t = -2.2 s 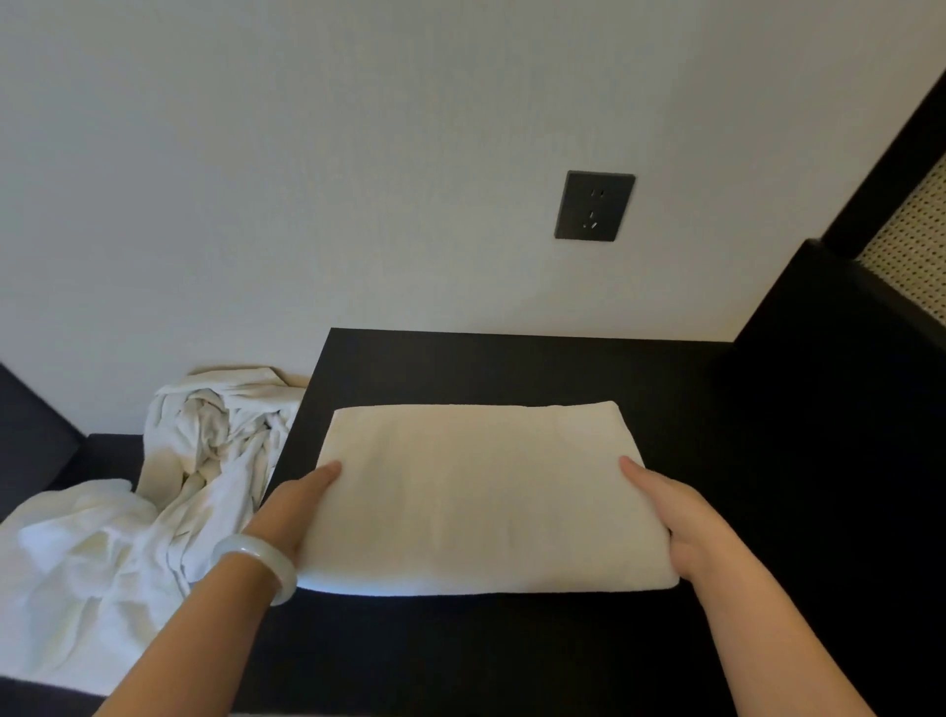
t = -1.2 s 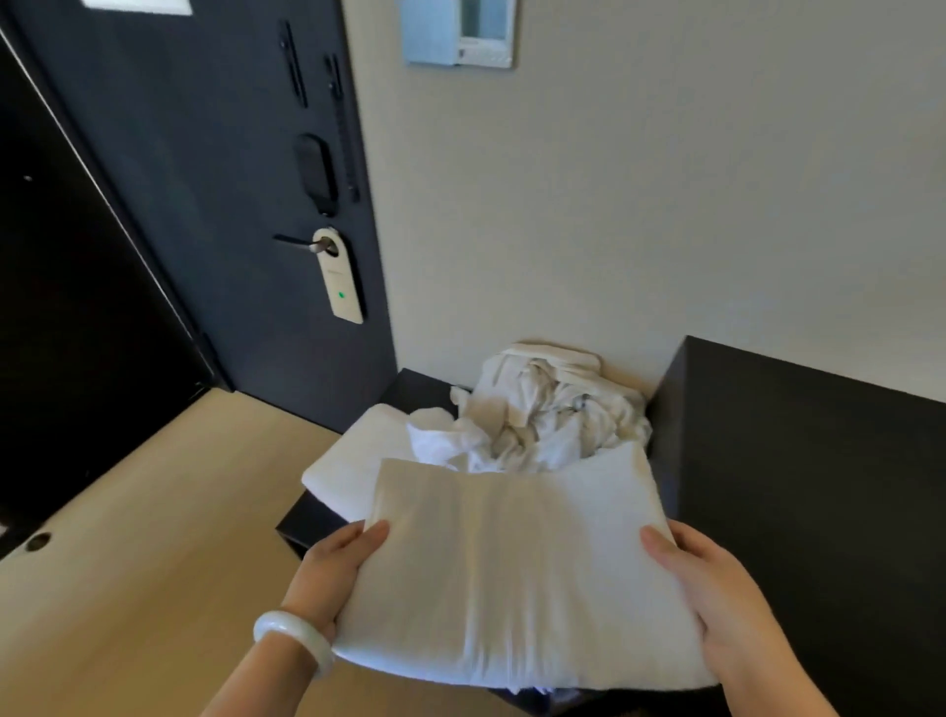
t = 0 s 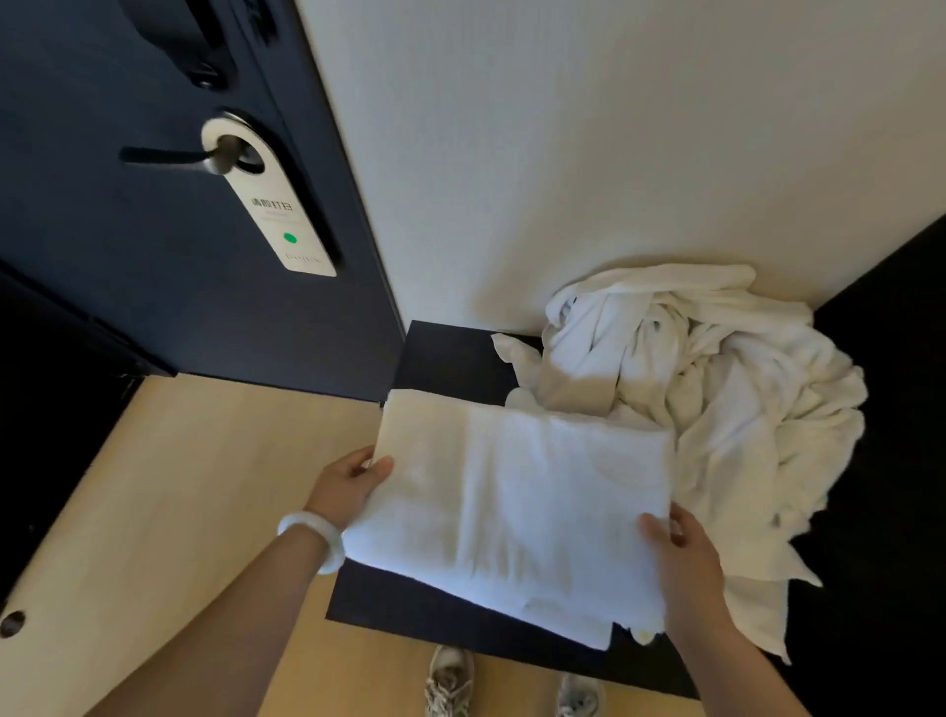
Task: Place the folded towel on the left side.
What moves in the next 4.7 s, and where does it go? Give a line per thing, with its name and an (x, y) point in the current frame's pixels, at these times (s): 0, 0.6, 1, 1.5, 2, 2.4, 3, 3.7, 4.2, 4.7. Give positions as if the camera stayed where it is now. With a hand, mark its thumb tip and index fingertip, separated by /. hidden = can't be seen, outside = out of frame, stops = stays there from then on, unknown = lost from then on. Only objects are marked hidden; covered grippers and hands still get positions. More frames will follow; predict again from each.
folded white towel: (514, 510) (494, 510) (489, 501) stops
small crumpled white towel: (570, 462) (570, 462) (570, 462) (639, 468) (752, 371) (651, 393) (657, 236) (575, 324) (524, 352) (524, 352)
large white towel: (732, 407) (732, 407) (732, 407) (732, 407) (732, 407) (732, 407) (851, 330) (723, 385) outside outside
left hand: (392, 461)/(392, 454) (381, 451)/(361, 425) (525, 514)/(488, 436) (533, 510)/(488, 431) (531, 515)/(497, 437) (634, 424)/(563, 352) (629, 216)/(617, 195) (574, 343)/(603, 269) (884, 349)/(835, 190) outside
right hand: (647, 512)/(654, 497) (606, 538)/(613, 522) (613, 513)/(598, 421) (638, 459)/(626, 450) (882, 323)/(864, 299) (698, 346)/(718, 287) outside (774, 359)/(787, 346) outside unknown

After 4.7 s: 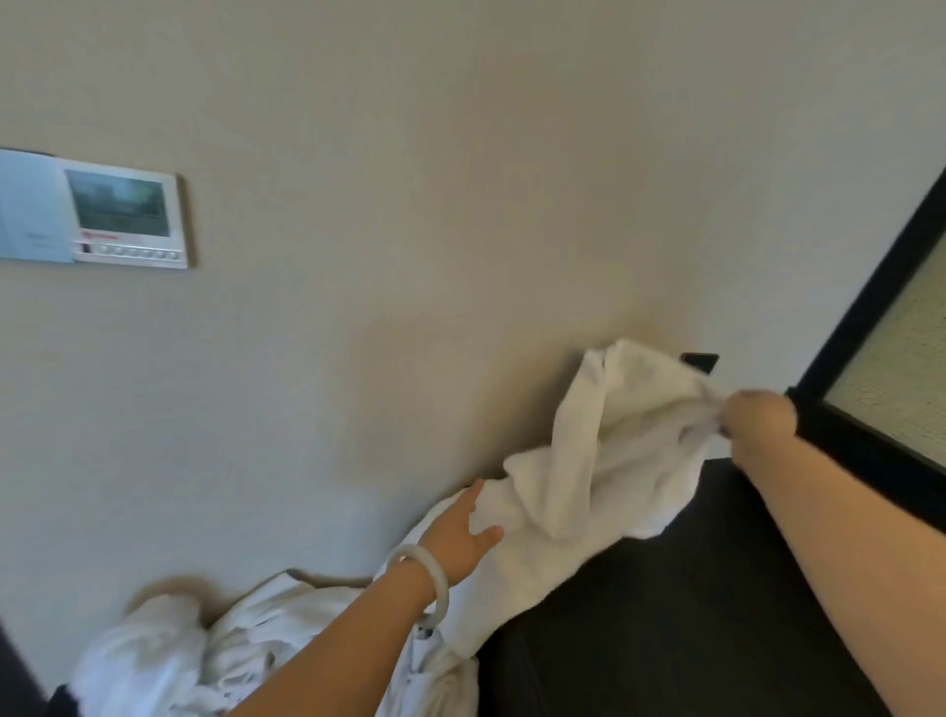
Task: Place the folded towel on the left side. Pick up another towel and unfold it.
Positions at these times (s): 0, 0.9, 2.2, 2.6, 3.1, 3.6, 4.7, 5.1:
large white towel: (576, 488) (626, 516) (685, 537) (687, 544) (706, 506) (740, 489) (690, 531) (763, 527)
left hand: (503, 524)/(482, 477) (575, 493)/(574, 504) (769, 595)/(763, 585) (614, 516)/(599, 476) (641, 489)/(640, 475) (632, 536)/(664, 524) (649, 573)/(642, 564) (646, 513)/(638, 495)
right hand: (728, 418)/(728, 412) (693, 438)/(688, 446) (727, 567)/(704, 541) (667, 484)/(651, 470) (685, 439)/(687, 438) (788, 450)/(783, 453) (804, 558)/(785, 545) (723, 572)/(714, 558)

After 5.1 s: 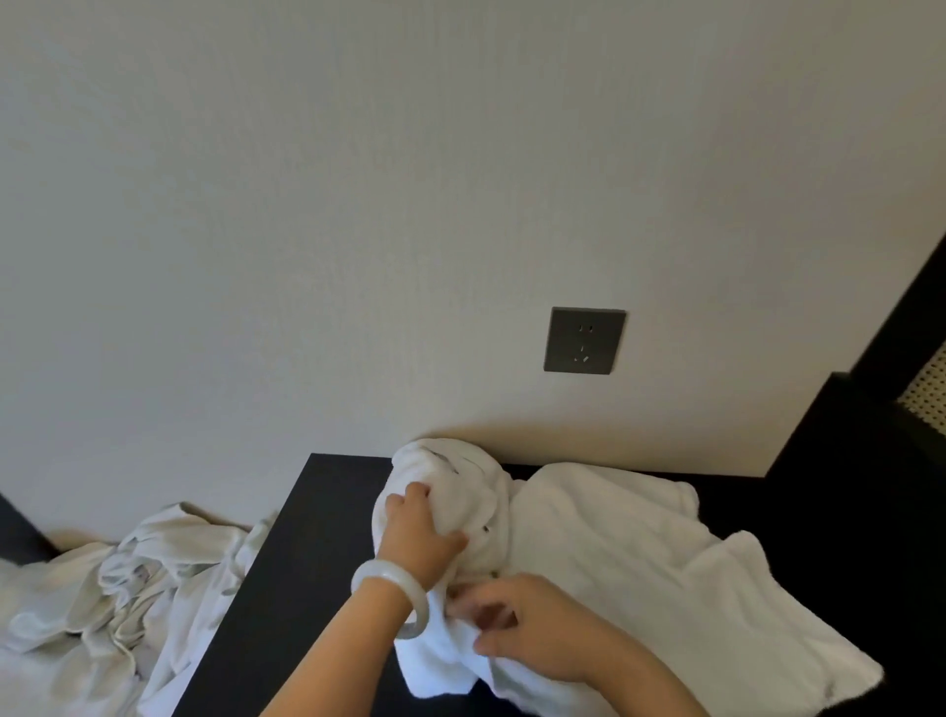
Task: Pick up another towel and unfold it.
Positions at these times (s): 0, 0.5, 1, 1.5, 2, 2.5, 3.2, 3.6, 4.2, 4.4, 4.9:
large white towel: (591, 584) (550, 577) (510, 493) (582, 582) (599, 615) (626, 650) (635, 627) (639, 601) (653, 627) (680, 649) (675, 648)
left hand: (439, 521)/(435, 496) (320, 565)/(366, 552) (368, 489)/(382, 471) (386, 567)/(403, 569) (353, 592)/(372, 589) (460, 580)/(476, 593) (630, 631)/(655, 619) (677, 663)/(697, 643) (649, 585)/(656, 567) (697, 637)/(698, 614) (669, 643)/(699, 667)
right hand: (479, 630)/(445, 605) (434, 559)/(435, 533) (589, 310)/(582, 301) (431, 633)/(446, 618) (451, 605)/(455, 606) (489, 596)/(477, 575) (673, 630)/(680, 629) (685, 713)/(721, 613) outside outside outside

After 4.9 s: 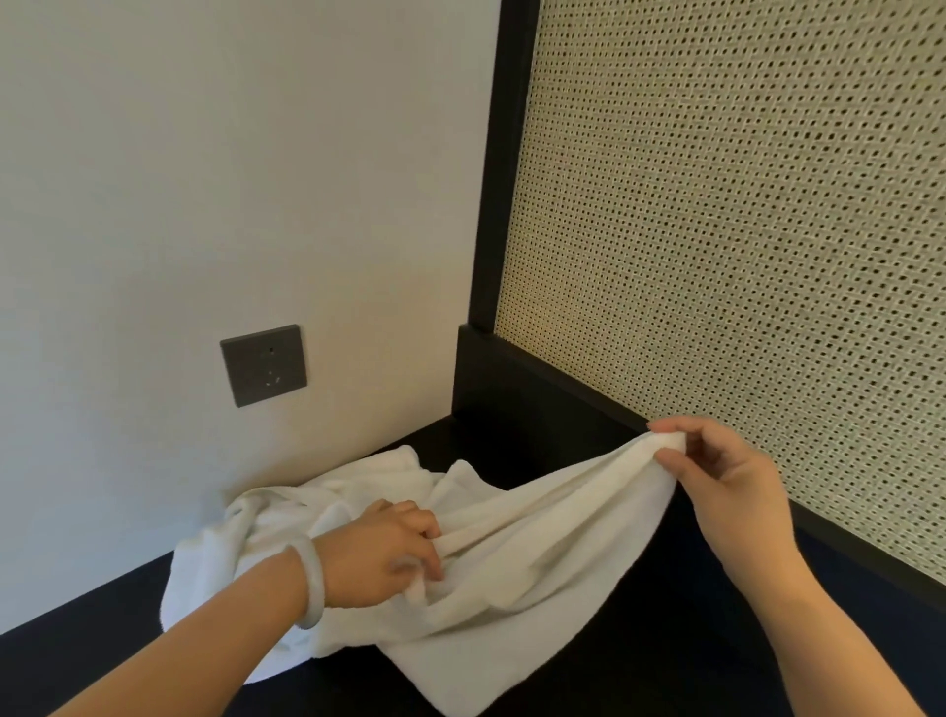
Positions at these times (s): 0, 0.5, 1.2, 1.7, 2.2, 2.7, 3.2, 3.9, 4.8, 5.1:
large white towel: (429, 569) (429, 568) (258, 185) (190, 153) (309, 331) (339, 349) (320, 389) outside outside outside
left hand: (425, 568)/(448, 570) (407, 518)/(374, 535) outside outside (116, 378)/(202, 335) (306, 195)/(252, 254) (104, 350)/(62, 431) unknown
right hand: (659, 454)/(650, 432) (660, 472)/(663, 466) outside outside outside outside outside outside outside outside

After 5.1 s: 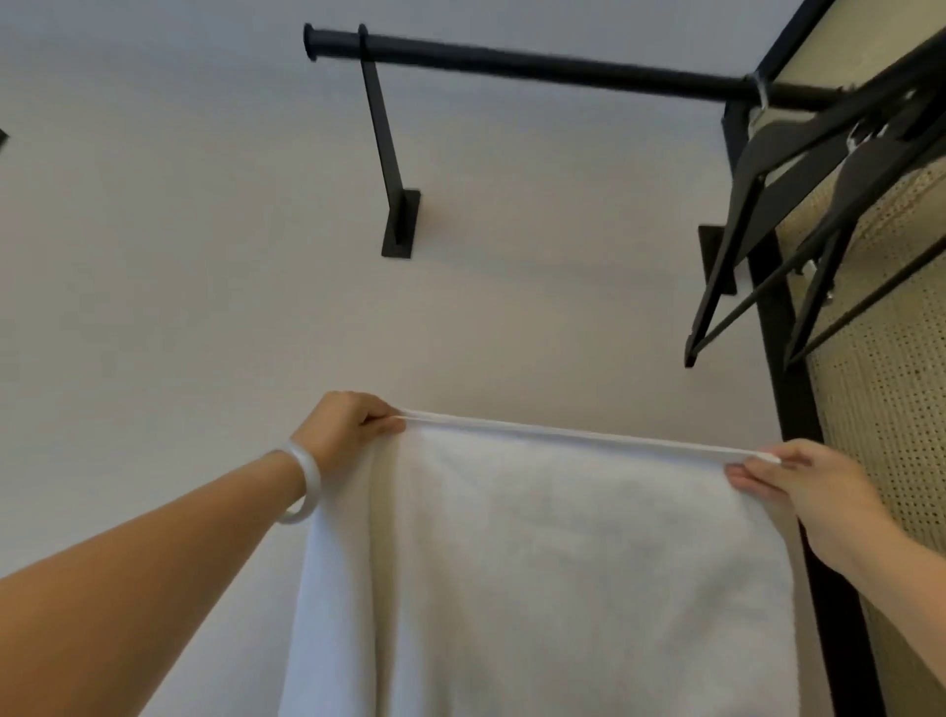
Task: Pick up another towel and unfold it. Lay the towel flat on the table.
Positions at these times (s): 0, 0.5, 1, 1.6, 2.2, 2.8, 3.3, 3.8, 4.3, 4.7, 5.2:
large white towel: (540, 584) outside outside hidden hidden hidden hidden hidden hidden hidden hidden
left hand: (398, 422)/(395, 430) outside unknown
right hand: (747, 463)/(751, 457) outside unknown

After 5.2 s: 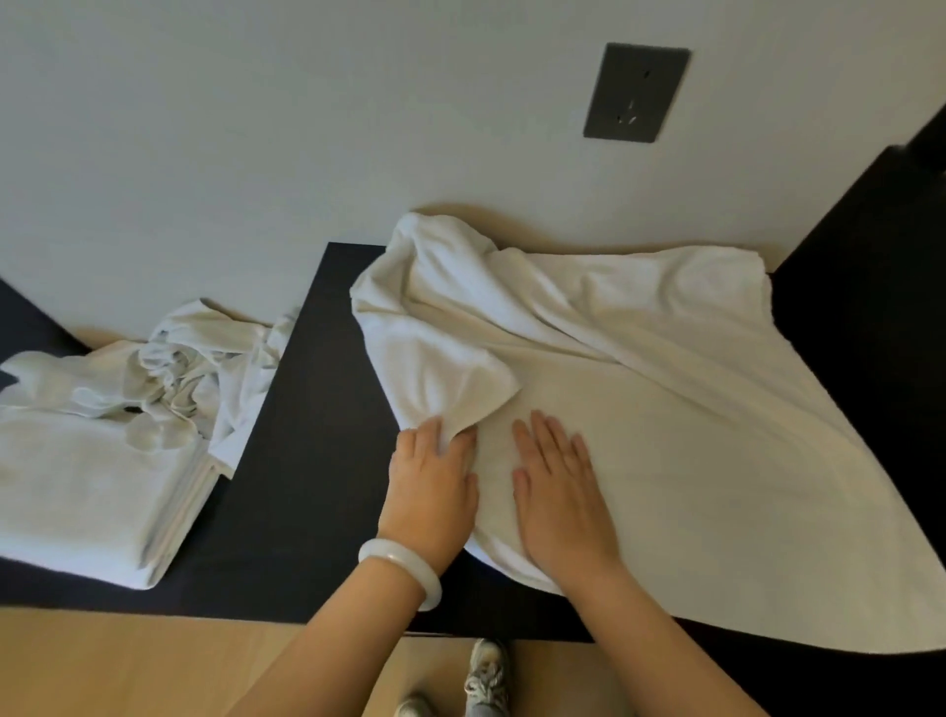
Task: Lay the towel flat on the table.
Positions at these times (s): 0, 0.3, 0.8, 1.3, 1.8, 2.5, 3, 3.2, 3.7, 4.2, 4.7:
large white towel: (636, 429) (594, 438) (543, 439) (527, 425) (521, 432) (531, 441) (532, 458) (529, 488) (500, 460) (494, 451) (498, 444)
left hand: (465, 473)/(468, 430) (375, 533)/(315, 495) (261, 506)/(254, 451) (235, 444)/(242, 441) (278, 395)/(259, 410) (364, 454)/(356, 411) (337, 482)/(341, 413) (323, 547)/(321, 488) (285, 421)/(270, 393) (253, 348)/(253, 359) (227, 386)/(212, 379)
right hand: (517, 469)/(521, 427) (505, 476)/(518, 421) (499, 483)/(513, 427) (499, 483)/(513, 424) (494, 485)/(495, 430) (486, 489)/(491, 426) (579, 493)/(603, 433) (580, 548)/(601, 497) (475, 446)/(489, 413) (470, 447)/(486, 408) (455, 449)/(482, 394)

